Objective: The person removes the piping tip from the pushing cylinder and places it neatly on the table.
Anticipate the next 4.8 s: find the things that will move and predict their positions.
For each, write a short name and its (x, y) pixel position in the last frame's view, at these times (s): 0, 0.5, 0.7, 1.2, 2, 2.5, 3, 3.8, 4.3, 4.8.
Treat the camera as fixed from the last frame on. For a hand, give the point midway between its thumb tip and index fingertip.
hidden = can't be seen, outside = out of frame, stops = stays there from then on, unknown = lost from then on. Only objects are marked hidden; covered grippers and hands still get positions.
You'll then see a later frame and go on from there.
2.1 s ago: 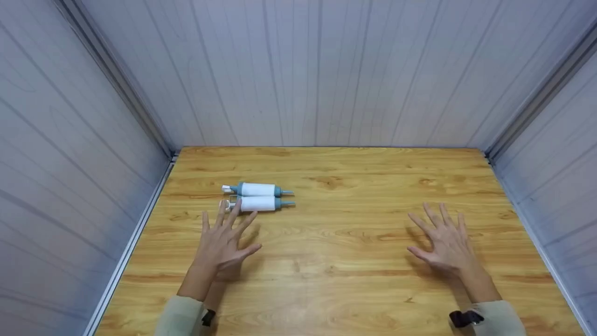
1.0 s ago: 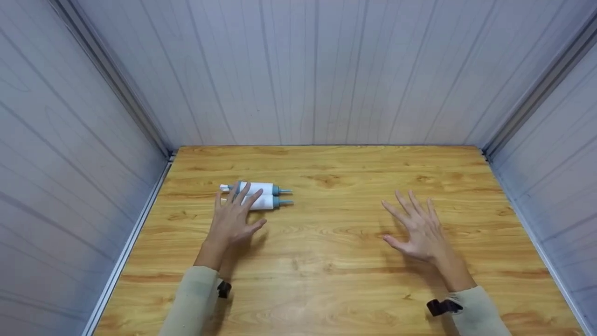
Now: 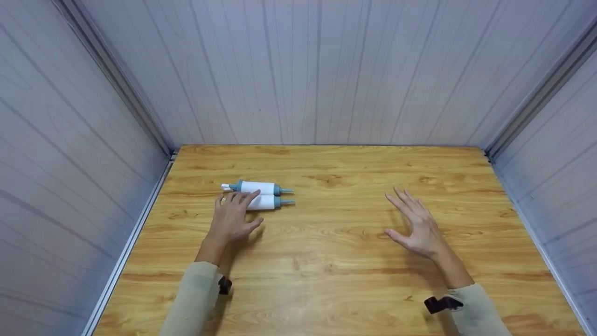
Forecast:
white piping cylinder with plunger: (260, 203) (258, 206) (258, 208) (258, 211) (258, 210) (261, 210) (269, 209) (276, 207) (282, 206) (291, 207)
teal piping tip with screw collar: (281, 203) (280, 205) (280, 204) (280, 203) (281, 201) (285, 202) (293, 203) (301, 202) (308, 202) (320, 204)
left hand: (258, 203) (256, 207) (257, 208) (253, 210) (253, 209) (256, 209) (263, 207) (271, 206) (277, 205) (286, 205)

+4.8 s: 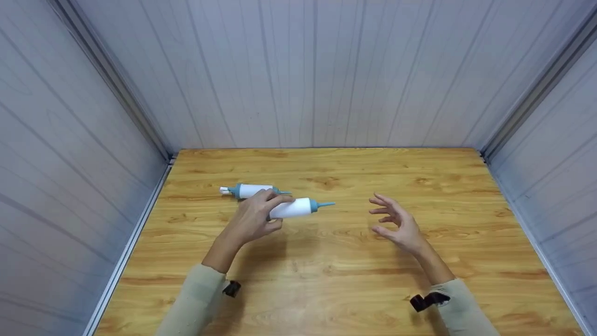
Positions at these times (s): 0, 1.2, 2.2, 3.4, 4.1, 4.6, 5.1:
white piping cylinder with plunger: (289, 209) (313, 214) (324, 223) stops
teal piping tip with screw collar: (317, 205) (340, 213) (353, 222) stops
left hand: (284, 207) (308, 213) (321, 223) stops
right hand: (371, 209) (351, 213) (345, 220) (347, 222) (348, 222) (344, 222) (345, 219)

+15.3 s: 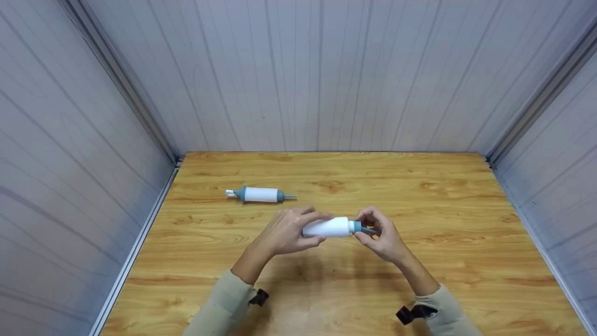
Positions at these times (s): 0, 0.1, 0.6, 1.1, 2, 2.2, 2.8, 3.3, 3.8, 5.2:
white piping cylinder with plunger: (325, 228) (324, 228) (318, 224) (311, 221) (305, 221) (304, 221) (299, 222) (299, 224) (298, 224) (292, 218)
left hand: (326, 226) (325, 225) (319, 223) (311, 221) (303, 219) (301, 218) (296, 221) (295, 223) (295, 222) (303, 211)

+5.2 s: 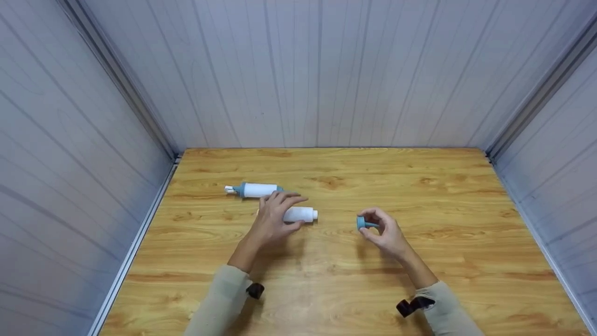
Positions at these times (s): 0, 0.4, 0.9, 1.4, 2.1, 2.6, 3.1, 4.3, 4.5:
teal piping tip with screw collar: (363, 222) (358, 221) (351, 218) (345, 218) (342, 218) (342, 217) (337, 214) stops
left hand: (302, 207) (314, 207) (327, 212) stops
right hand: (357, 221) (351, 220) (346, 216) (341, 216) (337, 217) (339, 215) stops

